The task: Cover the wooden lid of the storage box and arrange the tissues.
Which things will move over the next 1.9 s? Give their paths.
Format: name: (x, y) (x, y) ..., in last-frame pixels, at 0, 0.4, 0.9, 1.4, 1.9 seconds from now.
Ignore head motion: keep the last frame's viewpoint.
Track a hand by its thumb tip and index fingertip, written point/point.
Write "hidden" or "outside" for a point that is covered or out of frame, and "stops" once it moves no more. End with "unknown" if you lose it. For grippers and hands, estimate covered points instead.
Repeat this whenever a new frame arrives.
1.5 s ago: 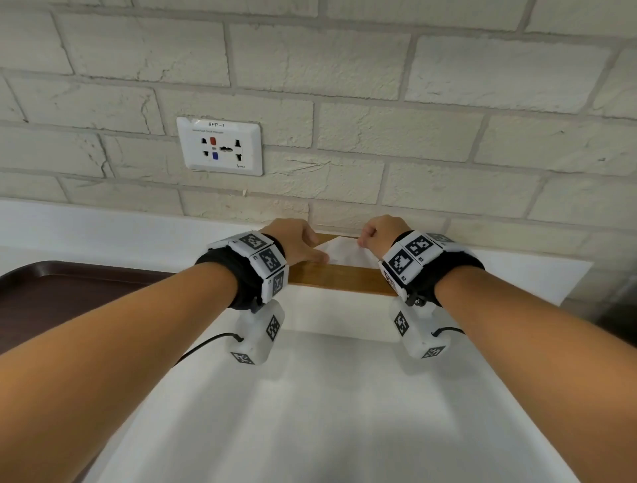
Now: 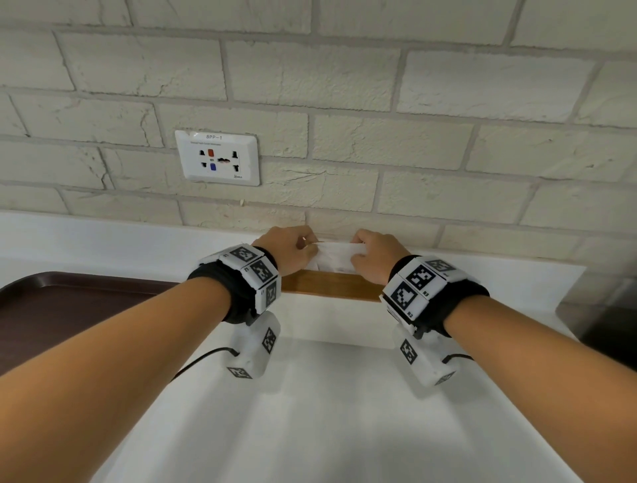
left hand: (317, 244)/(316, 245) (331, 258)/(311, 239) (318, 243)/(308, 243) (288, 225)/(288, 250) (277, 222)/(275, 225)
right hand: (354, 254)/(349, 247) (341, 233)/(341, 241) (343, 241)/(353, 241) (385, 248)/(388, 259) (389, 243)/(390, 250)

